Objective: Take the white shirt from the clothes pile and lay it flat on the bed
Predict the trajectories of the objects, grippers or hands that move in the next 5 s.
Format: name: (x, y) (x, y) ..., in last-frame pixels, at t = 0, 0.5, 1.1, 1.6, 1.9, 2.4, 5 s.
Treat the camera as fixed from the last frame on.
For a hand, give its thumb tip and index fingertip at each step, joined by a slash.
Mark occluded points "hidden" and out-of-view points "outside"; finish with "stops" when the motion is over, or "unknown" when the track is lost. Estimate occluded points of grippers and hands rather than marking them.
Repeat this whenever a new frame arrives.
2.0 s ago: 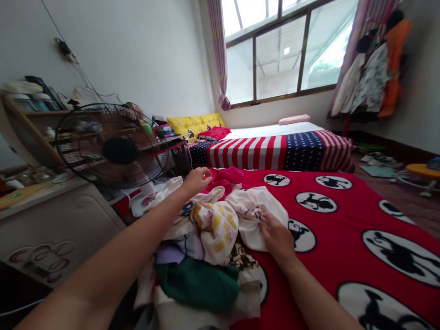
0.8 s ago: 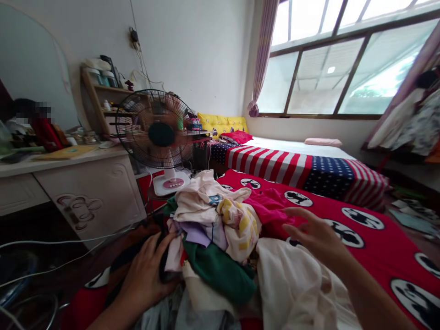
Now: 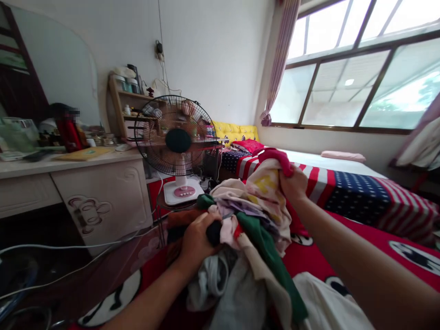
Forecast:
white T-shirt: (329, 307) (329, 307) (329, 307) (329, 307) (329, 307) (329, 307) outside
pile of mixed clothes: (234, 234) (239, 240) (242, 241) (235, 246) (233, 245) (239, 245) (231, 241)
left hand: (223, 240)/(223, 225) (226, 228)/(228, 210) (257, 244)/(261, 222) (247, 251)/(250, 233) (243, 251)/(247, 237) (213, 242)/(209, 224) (271, 247)/(272, 242)
right hand: (279, 169)/(281, 169) (266, 201)/(268, 196) (262, 324)/(251, 258) outside outside outside outside

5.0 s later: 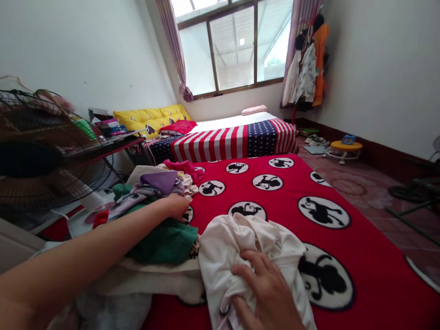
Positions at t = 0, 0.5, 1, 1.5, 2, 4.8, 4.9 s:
white T-shirt: (251, 268) (249, 293) outside outside outside (300, 265) (290, 285)
pile of mixed clothes: (148, 234) (114, 251) (77, 293) (30, 327) stops
left hand: (191, 214)/(187, 211) (176, 283)/(179, 281) (177, 306)/(188, 279) (228, 276)/(225, 251) (192, 246)/(192, 248) outside/(253, 288) outside/(257, 328)
right hand: (242, 297)/(233, 276) (252, 284)/(243, 278) (242, 283)/(241, 263) outside outside (351, 233)/(356, 228) (355, 235)/(378, 226)

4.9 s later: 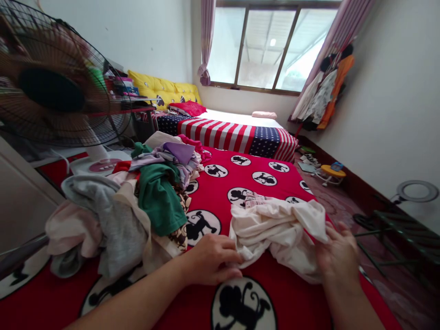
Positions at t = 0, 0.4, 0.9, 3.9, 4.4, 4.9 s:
white T-shirt: (278, 231) (276, 236) (276, 238) (252, 246) (275, 260) (253, 216)
left hand: (241, 274)/(242, 262) (239, 259)/(234, 260) (186, 194)/(186, 193) (175, 219)/(187, 194) (205, 204)/(203, 201) (229, 160)/(230, 150)
right hand: (323, 222)/(339, 220) (282, 221)/(284, 217) (356, 221)/(357, 220) (329, 249)/(310, 230) (371, 235)/(363, 238) (294, 167)/(299, 163)

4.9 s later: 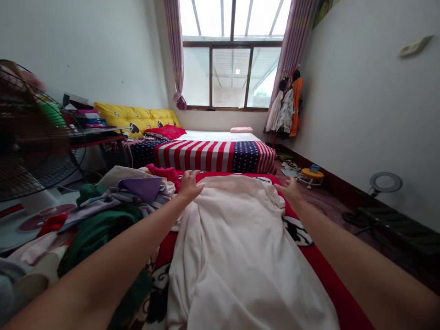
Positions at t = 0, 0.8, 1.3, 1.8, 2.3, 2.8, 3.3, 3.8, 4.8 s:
white T-shirt: (241, 252) (240, 271) (240, 237) (237, 224) (238, 245) (243, 280) (244, 284) (237, 291) (242, 295)
left hand: (204, 187)/(205, 175) outside (170, 263)/(160, 248) (175, 249)/(166, 244) outside outside/(177, 308) (148, 318)/(155, 315) outside (244, 257)/(243, 239)
right hand: (274, 184)/(279, 178) outside (336, 255)/(327, 251) (331, 230)/(329, 231) (360, 287)/(348, 270) outside/(360, 323) outside/(368, 314) outside (346, 324)/(343, 326)

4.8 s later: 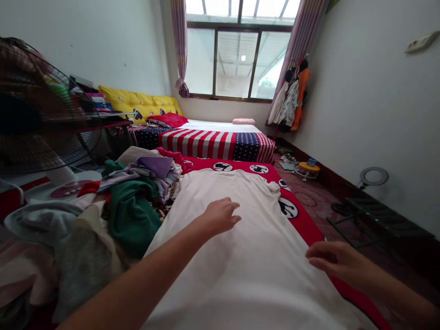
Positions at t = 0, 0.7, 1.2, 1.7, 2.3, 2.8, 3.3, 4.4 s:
white T-shirt: (237, 243) (235, 225) (231, 226) (227, 227) (231, 229) (231, 225) hidden (231, 226)
left hand: (240, 218)/(240, 207) (242, 210)/(235, 197) (243, 210)/(235, 198) unknown
right hand: (309, 260)/(308, 264) (276, 183)/(279, 185) unknown

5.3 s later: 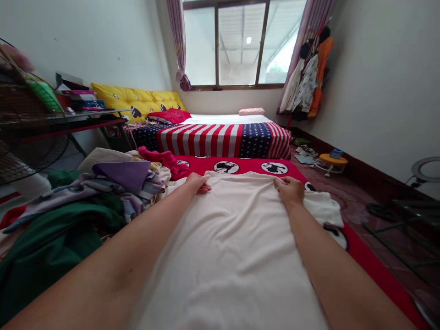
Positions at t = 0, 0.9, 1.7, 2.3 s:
white T-shirt: (237, 243) (241, 243) (250, 259) (251, 310)
left hand: (210, 175)/(210, 178) (241, 221)/(236, 195) (244, 258)/(233, 217) (230, 263)/(229, 230)
right hand: (276, 179)/(277, 182) (286, 184)/(289, 177) (328, 205)/(332, 209) outside

